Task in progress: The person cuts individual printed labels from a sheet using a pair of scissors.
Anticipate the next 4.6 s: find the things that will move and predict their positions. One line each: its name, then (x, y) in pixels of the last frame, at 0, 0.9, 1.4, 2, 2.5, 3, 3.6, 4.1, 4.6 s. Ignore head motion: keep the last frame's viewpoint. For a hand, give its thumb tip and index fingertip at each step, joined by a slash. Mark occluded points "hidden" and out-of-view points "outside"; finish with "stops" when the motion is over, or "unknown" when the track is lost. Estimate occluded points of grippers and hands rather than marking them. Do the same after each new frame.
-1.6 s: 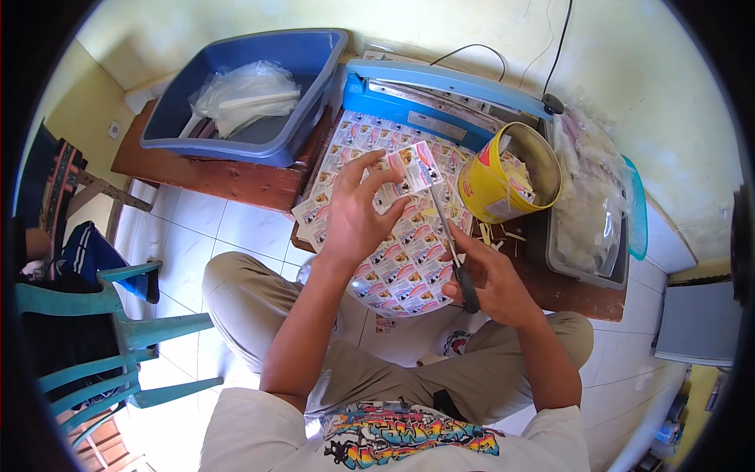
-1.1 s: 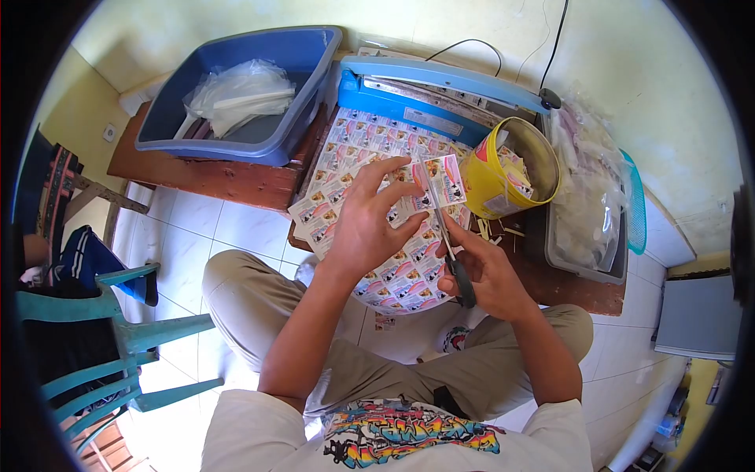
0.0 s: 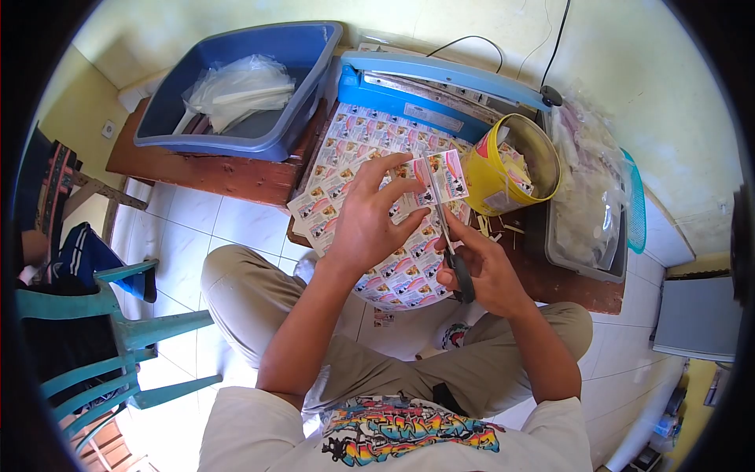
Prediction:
printed label piece: (416, 181) (416, 181) (416, 182) (417, 181) (413, 182) (414, 183) (416, 184) (423, 189) (428, 192)
printed label piece: (448, 176) (448, 177) (449, 178) (448, 177) (446, 176) (448, 178) (450, 177) (457, 184) (460, 189)
left hand: (421, 212)/(419, 188) (420, 213)/(418, 191) (420, 214)/(418, 192) (419, 212)/(419, 191) (419, 211)/(416, 191) (419, 212)/(416, 195) (419, 213)/(417, 197) (424, 217)/(423, 203) (423, 221)/(425, 209)

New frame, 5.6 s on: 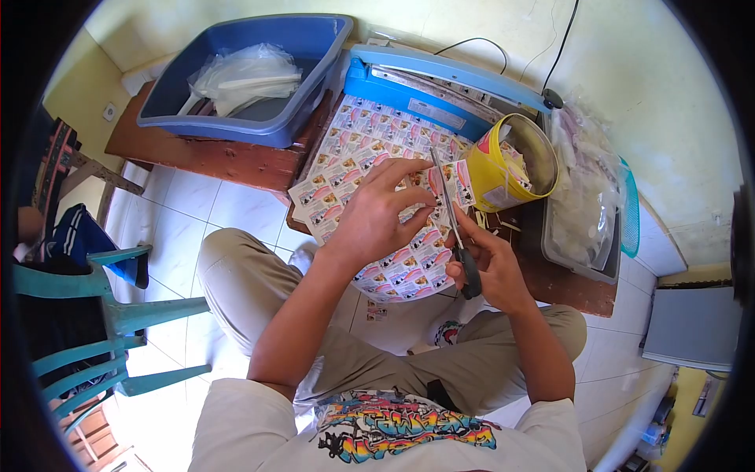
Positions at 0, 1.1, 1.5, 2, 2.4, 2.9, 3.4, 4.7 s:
black-handled scissors: (460, 245) (459, 245) (460, 246) (461, 244) (461, 245) (461, 244) (459, 233) (430, 228)
left hand: (425, 212)/(429, 202) (427, 212)/(430, 204) (427, 211)/(430, 203) (428, 214)/(432, 205) (429, 213)/(432, 205) (428, 211)/(431, 203) (422, 206)/(426, 198) (412, 203)/(413, 192)
right hand: (442, 274)/(451, 210) (441, 274)/(452, 208) (442, 272)/(451, 206) (444, 273)/(454, 208) (444, 273)/(453, 208) (444, 273)/(452, 208) (442, 256)/(453, 198) (434, 246)/(432, 203)

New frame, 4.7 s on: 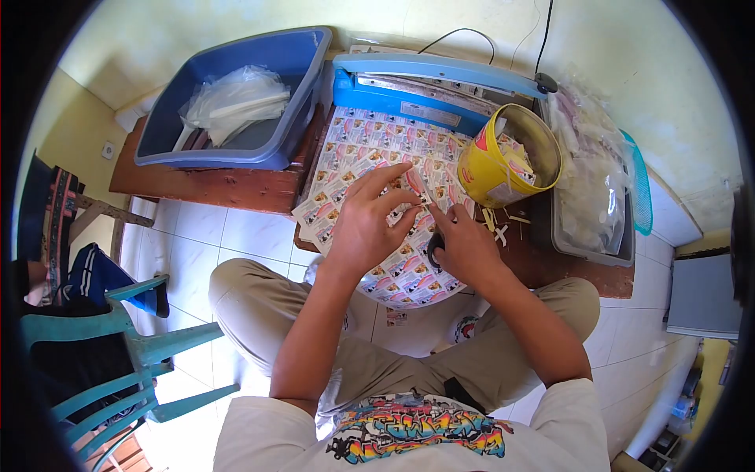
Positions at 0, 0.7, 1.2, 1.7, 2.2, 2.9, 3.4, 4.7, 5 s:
black-handled scissors: (435, 234) (447, 233) (447, 233) (447, 233) (447, 233) (438, 233) (453, 227) (459, 235) (460, 236)
printed label piece: (415, 184) (434, 186) (439, 173) (427, 174) (430, 182) (439, 168) (422, 157) (420, 150) (421, 150)
left hand: (412, 213)/(412, 202) (426, 215)/(433, 204) (434, 202)/(435, 183) (422, 202)/(423, 183) (428, 207)/(428, 192) (441, 194)/(438, 174) (431, 186)/(423, 167) (431, 175)/(420, 155) (431, 175)/(420, 155)
right hand: (443, 251)/(436, 208) (450, 199)/(448, 186) (454, 194)/(454, 182) (445, 200)/(445, 187) (454, 208)/(452, 195) (441, 251)/(445, 211) (447, 257)/(455, 201) (442, 266)/(452, 193) (442, 268)/(453, 193)

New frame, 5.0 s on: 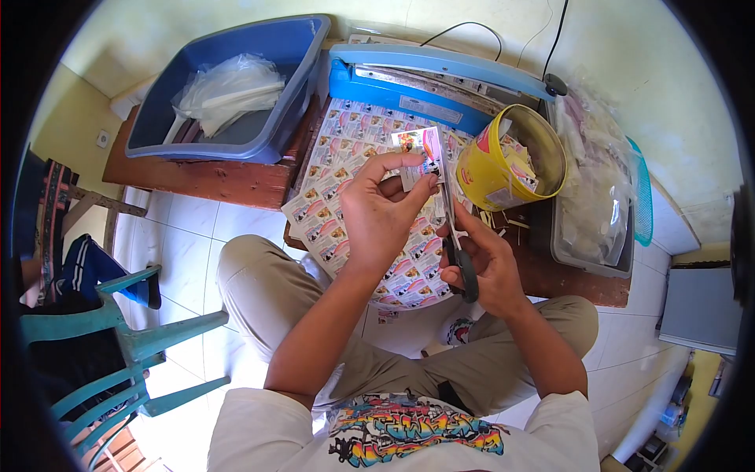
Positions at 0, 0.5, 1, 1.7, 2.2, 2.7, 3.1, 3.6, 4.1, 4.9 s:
printed label piece: (419, 152) (418, 152) (418, 152) (421, 154) (423, 156) (425, 157) (426, 159) (424, 158) (430, 163) (434, 167)
left hand: (428, 180)/(417, 158) (429, 180)/(418, 158) (429, 180)/(418, 158) (432, 185)/(421, 163) (432, 185)/(421, 163) (432, 186)/(422, 163) (433, 186)/(424, 163) (434, 186)/(422, 163) (439, 190)/(429, 167) (441, 196)/(432, 173)

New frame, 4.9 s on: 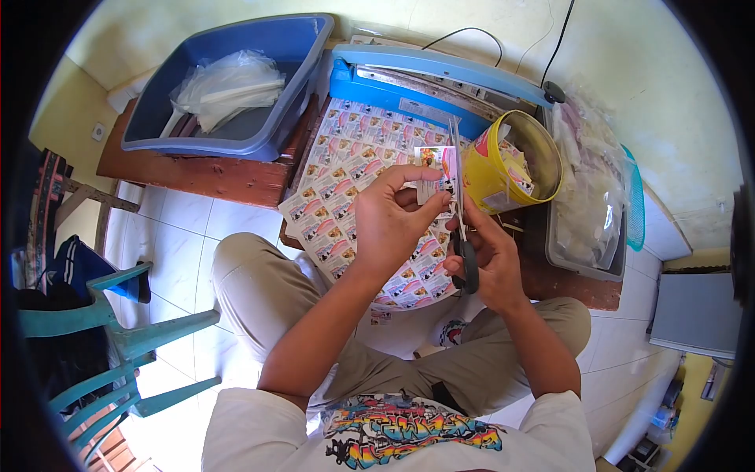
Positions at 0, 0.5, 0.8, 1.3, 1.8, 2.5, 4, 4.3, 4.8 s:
black-handled scissors: (462, 238) (463, 238) (463, 237) (464, 237) (465, 238) (466, 238) (448, 232) (433, 235) (430, 239)
printed label piece: (435, 169) (437, 170) (436, 170) (438, 172) (439, 174) (441, 176) (421, 170) (419, 171) (423, 176)
left hand: (442, 198)/(433, 175) (444, 199)/(435, 176) (444, 199)/(435, 176) (443, 201)/(434, 179) (445, 203)/(436, 180) (447, 205)/(441, 181) (418, 192)/(420, 171) (417, 192)/(417, 173) (426, 189)/(423, 171)
right hand: (440, 266)/(461, 192) (441, 264)/(460, 193) (441, 263)/(461, 193) (441, 265)/(461, 193) (441, 264)/(463, 195) (442, 265)/(464, 194) (429, 254)/(451, 198) (431, 259)/(434, 209) (436, 250)/(432, 211)

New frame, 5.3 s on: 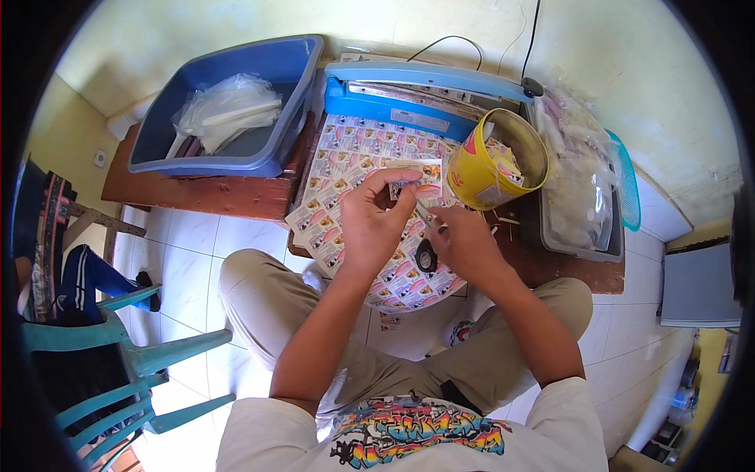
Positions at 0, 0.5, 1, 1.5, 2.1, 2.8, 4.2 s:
black-handled scissors: (429, 229) (429, 229) (429, 229) (429, 237) (442, 221) (454, 245) (453, 243)
left hand: (413, 189)/(415, 175) (425, 192)/(426, 181) (430, 196)/(429, 187) (428, 195)/(424, 183) (425, 192)/(419, 179) (431, 178)/(417, 168) (432, 181)/(420, 170)
right hand: (433, 239)/(432, 212) (449, 195)/(449, 187) (456, 201)/(458, 186) (430, 258)/(436, 210) (442, 249)/(449, 198) (435, 281)/(448, 205) (432, 275)/(446, 202)

